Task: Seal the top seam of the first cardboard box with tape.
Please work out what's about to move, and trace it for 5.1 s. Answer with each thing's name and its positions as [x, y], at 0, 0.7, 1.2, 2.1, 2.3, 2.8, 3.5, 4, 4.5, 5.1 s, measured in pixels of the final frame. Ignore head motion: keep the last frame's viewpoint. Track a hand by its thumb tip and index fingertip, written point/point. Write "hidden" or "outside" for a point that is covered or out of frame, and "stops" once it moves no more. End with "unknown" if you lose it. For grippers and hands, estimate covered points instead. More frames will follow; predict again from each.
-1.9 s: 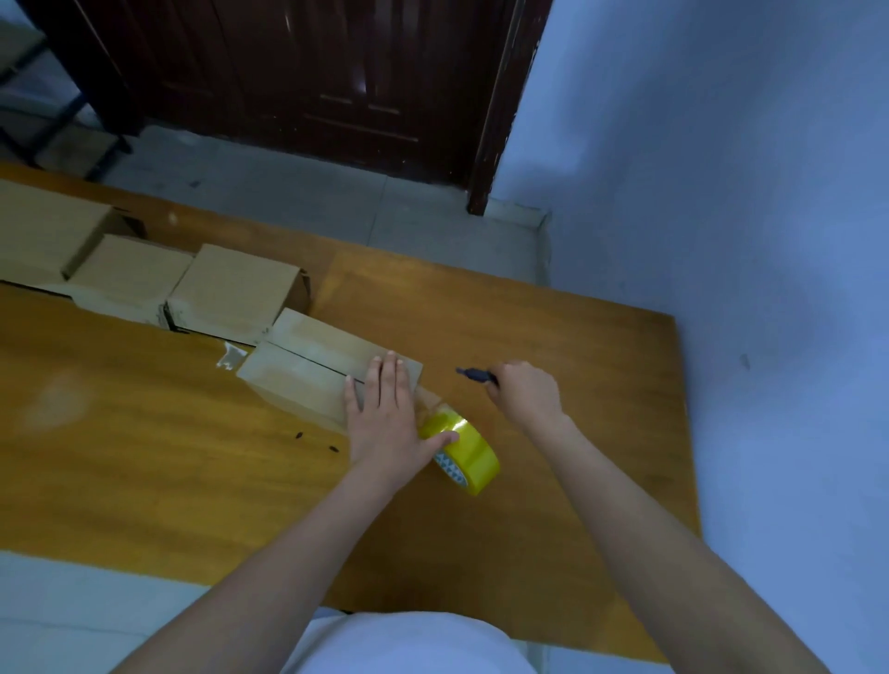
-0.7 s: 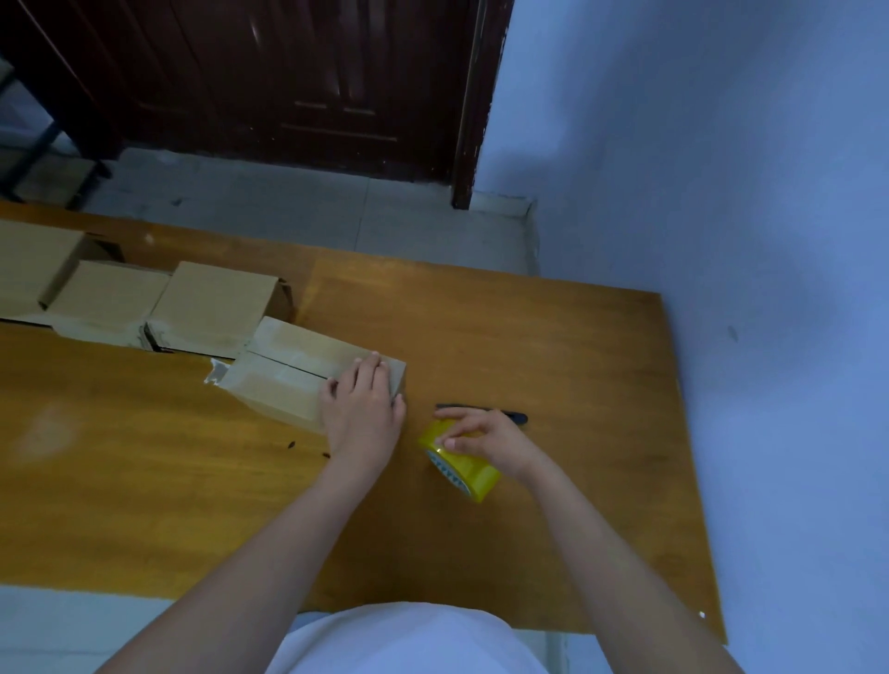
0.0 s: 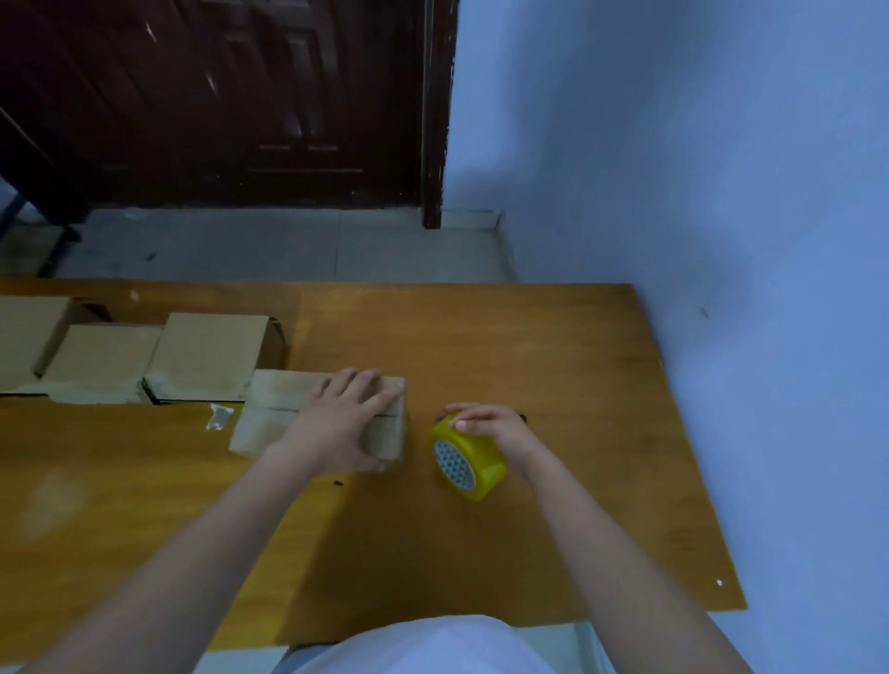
long cardboard box with a center seam: [320, 417] [325, 453] [329, 445] stops
yellow roll of packing tape: [467, 457] [464, 456] [438, 422] [412, 379] [412, 377] [385, 393] [444, 469] [452, 485] [446, 490] [431, 486]
left hand: [390, 462]/[399, 378] [424, 445]/[418, 422] [440, 376]/[425, 370] [385, 333]/[380, 338] [382, 326]/[377, 328] [373, 336]/[367, 339] [364, 303]/[365, 315] [366, 345]/[369, 349] [367, 341]/[368, 345] [377, 372]/[367, 377]
right hand: [453, 430]/[445, 428] [453, 418]/[444, 407] [425, 383]/[420, 362] [392, 400]/[398, 379] [381, 407]/[396, 375] [370, 424]/[394, 407] [411, 415]/[451, 441] [428, 450]/[451, 474] [425, 450]/[443, 468] [416, 455]/[416, 469]

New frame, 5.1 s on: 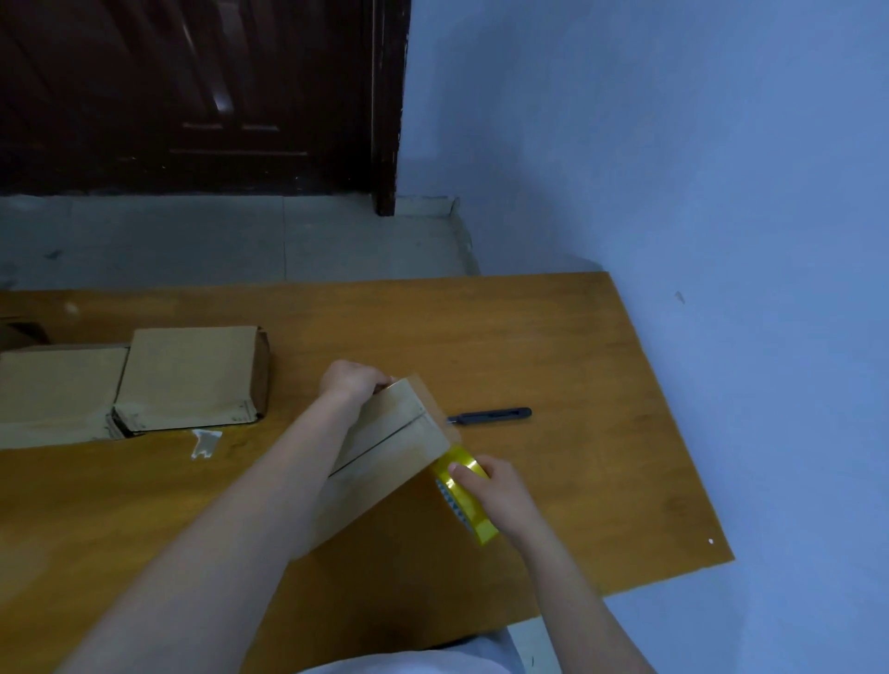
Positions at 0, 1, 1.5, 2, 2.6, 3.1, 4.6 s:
long cardboard box with a center seam: [358, 461] [313, 460] stops
yellow roll of packing tape: [467, 493] [433, 525] [435, 559] [440, 554] [437, 552] [433, 559] [456, 585]
dark utility knife: [490, 416] [490, 416] [490, 416] [490, 416] [493, 420] [469, 486] [518, 483]
left hand: [389, 380]/[382, 386] [425, 453]/[413, 409] [420, 473]/[395, 448] [423, 526]/[385, 467] [431, 520]/[391, 438] [427, 526]/[390, 447] [418, 481]/[391, 447]
right hand: [448, 464]/[448, 477] [415, 503]/[415, 508] [421, 491]/[431, 519] [457, 453]/[465, 467] [487, 429]/[498, 423] [475, 483]/[484, 486] [443, 526]/[431, 539]

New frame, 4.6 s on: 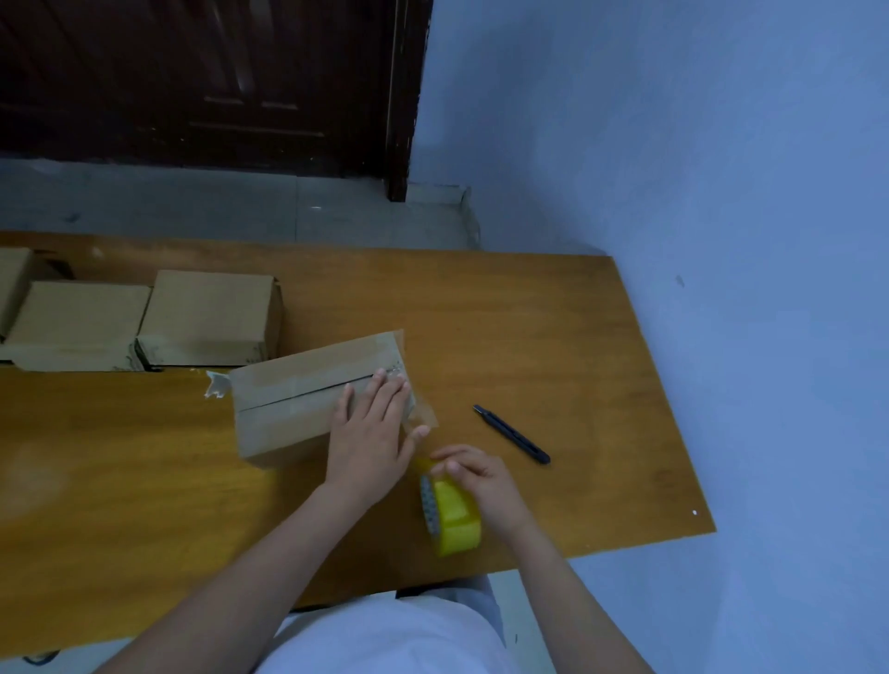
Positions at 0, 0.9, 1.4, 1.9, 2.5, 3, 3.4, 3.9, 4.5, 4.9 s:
yellow roll of packing tape: [450, 510] [468, 453] stops
left hand: [419, 423]/[395, 394] [406, 414]/[398, 388] [407, 413]/[399, 388] [407, 420]/[398, 390] [412, 415]/[402, 394] [391, 426]/[397, 395] stops
right hand: [440, 466]/[428, 475] [432, 375]/[431, 384] [441, 374]/[420, 358] [447, 358]/[455, 327] [435, 399]/[422, 387] [443, 411]/[428, 396] [411, 392]/[405, 386] [409, 345]/[407, 311] [400, 338]/[403, 339] [412, 362]/[405, 367]

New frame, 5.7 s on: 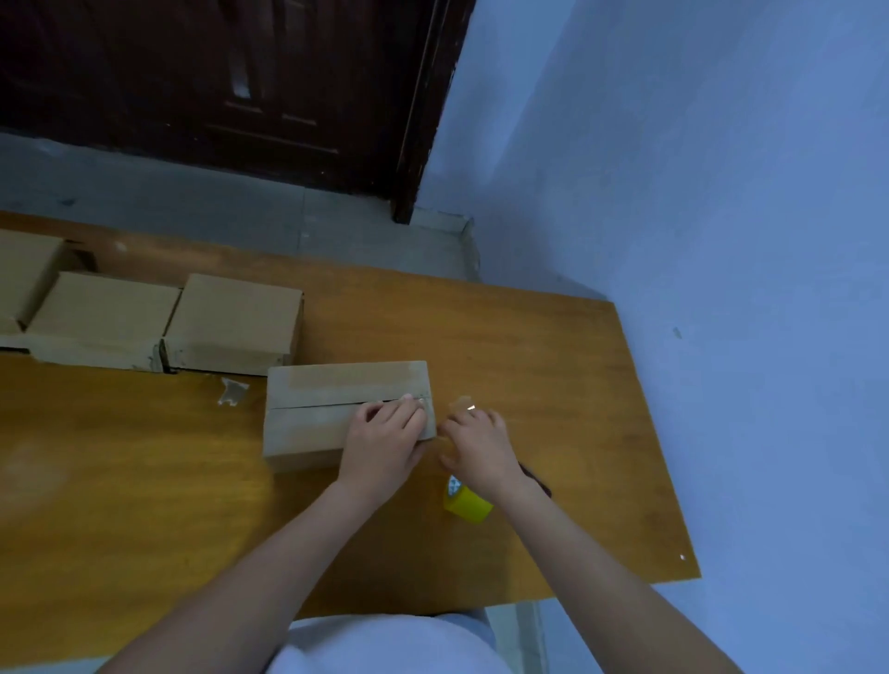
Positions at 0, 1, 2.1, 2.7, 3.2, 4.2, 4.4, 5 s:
long cardboard box with a center seam: [349, 413] [349, 413] [381, 424] [357, 428] [353, 413] stops
yellow roll of packing tape: [475, 482] [475, 482] [475, 482] [475, 482] [477, 474] [514, 450] [511, 432] [577, 420]
left hand: [420, 453]/[417, 423] [414, 456]/[418, 430] [364, 372]/[351, 336] [416, 441]/[416, 355] [409, 420]/[388, 382] [532, 380]/[520, 389] [545, 380]/[529, 386] [582, 345]/[574, 350]
right hand: [437, 447]/[439, 426] [431, 421]/[449, 403] [394, 460]/[421, 462] [488, 407]/[497, 415] [469, 414]/[460, 415] [526, 377]/[529, 388] [523, 372]/[529, 380] [592, 384]/[589, 331]

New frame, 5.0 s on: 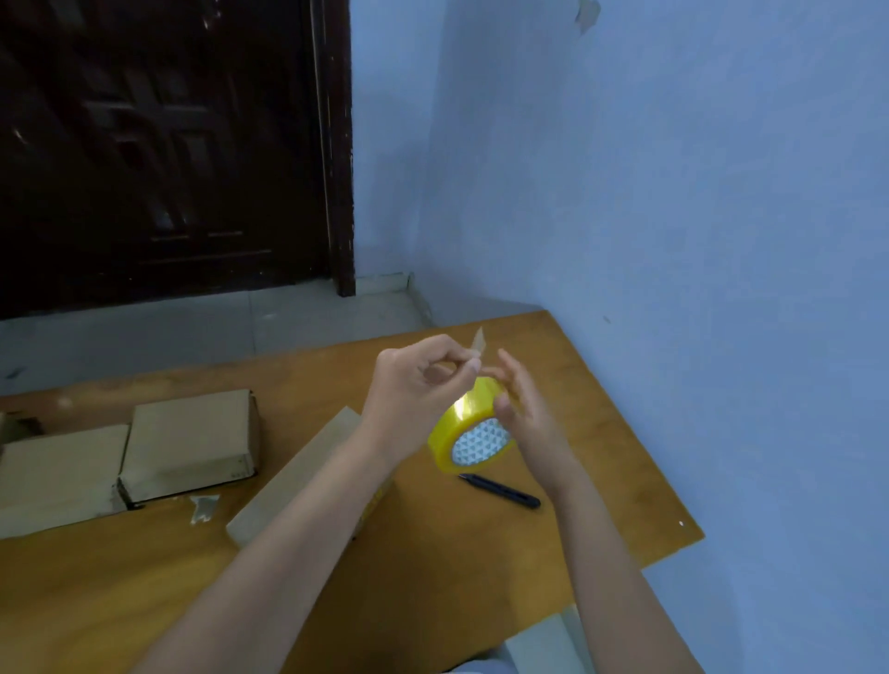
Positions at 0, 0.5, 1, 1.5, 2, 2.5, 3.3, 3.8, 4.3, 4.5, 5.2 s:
yellow roll of packing tape: [471, 425] [420, 427] [409, 430] [417, 424] [440, 426] [451, 464] [435, 477] [422, 481] [424, 483] [420, 509] [424, 540]
left hand: [475, 361]/[472, 367] [363, 341]/[353, 359] [326, 373]/[321, 362] [336, 354]/[340, 353] [358, 349]/[359, 351] [336, 376]/[338, 380] [332, 381]/[331, 386] [344, 405]/[334, 418] [321, 410]/[324, 414] [332, 388]/[333, 384] [381, 451]/[375, 442]
right hand: [491, 391]/[495, 346] [428, 449]/[452, 421] [422, 461]/[443, 420] [435, 452]/[441, 414] [435, 443]/[433, 424] [424, 461]/[452, 470] [409, 463]/[432, 476] [392, 466]/[415, 461] [392, 466]/[419, 459] [389, 484]/[404, 496] [400, 519]/[407, 532]

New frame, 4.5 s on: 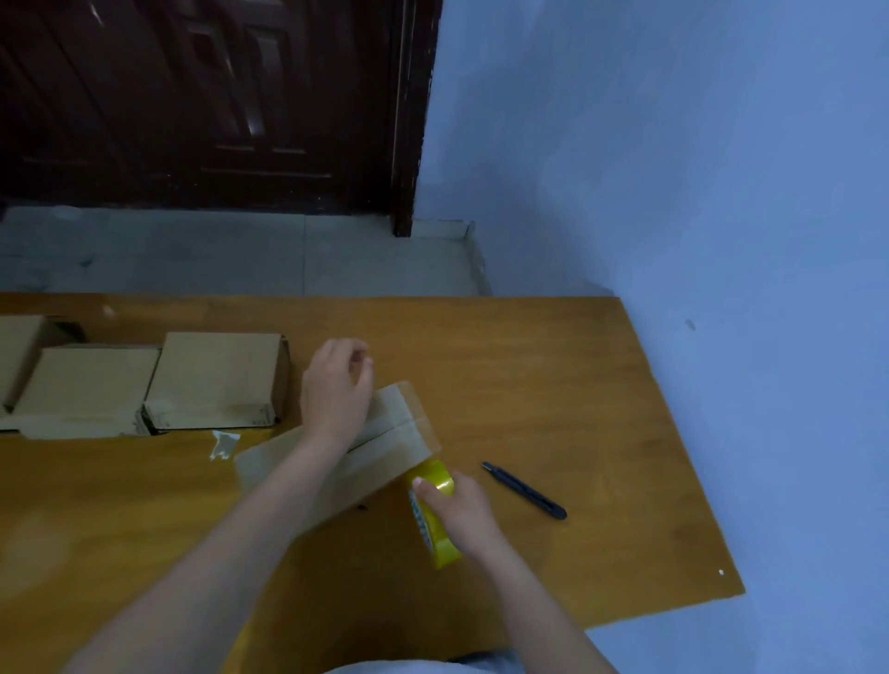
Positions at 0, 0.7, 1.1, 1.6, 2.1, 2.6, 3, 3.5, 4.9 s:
yellow roll of packing tape: [436, 513] [435, 542] [434, 552] [438, 550] [440, 550] [439, 551] [439, 552] [437, 556] [488, 529]
dark utility knife: [525, 491] [525, 491] [525, 491] [522, 492] [497, 494] [468, 495] [501, 499] [496, 517] [496, 517]
left hand: [365, 356]/[366, 352] [406, 434]/[401, 420] [417, 449]/[404, 442] [447, 510]/[403, 425] [449, 510]/[403, 436] [448, 510]/[403, 436] [451, 506]/[404, 431] [451, 509]/[408, 420] [404, 463]/[390, 424]
right hand: [408, 473]/[422, 483] [413, 510]/[418, 521] [421, 508]/[425, 523] [502, 480]/[520, 467] [506, 495]/[510, 497] [481, 492]/[481, 496] [502, 493]/[505, 484] [424, 500]/[419, 500] [460, 462]/[459, 467]

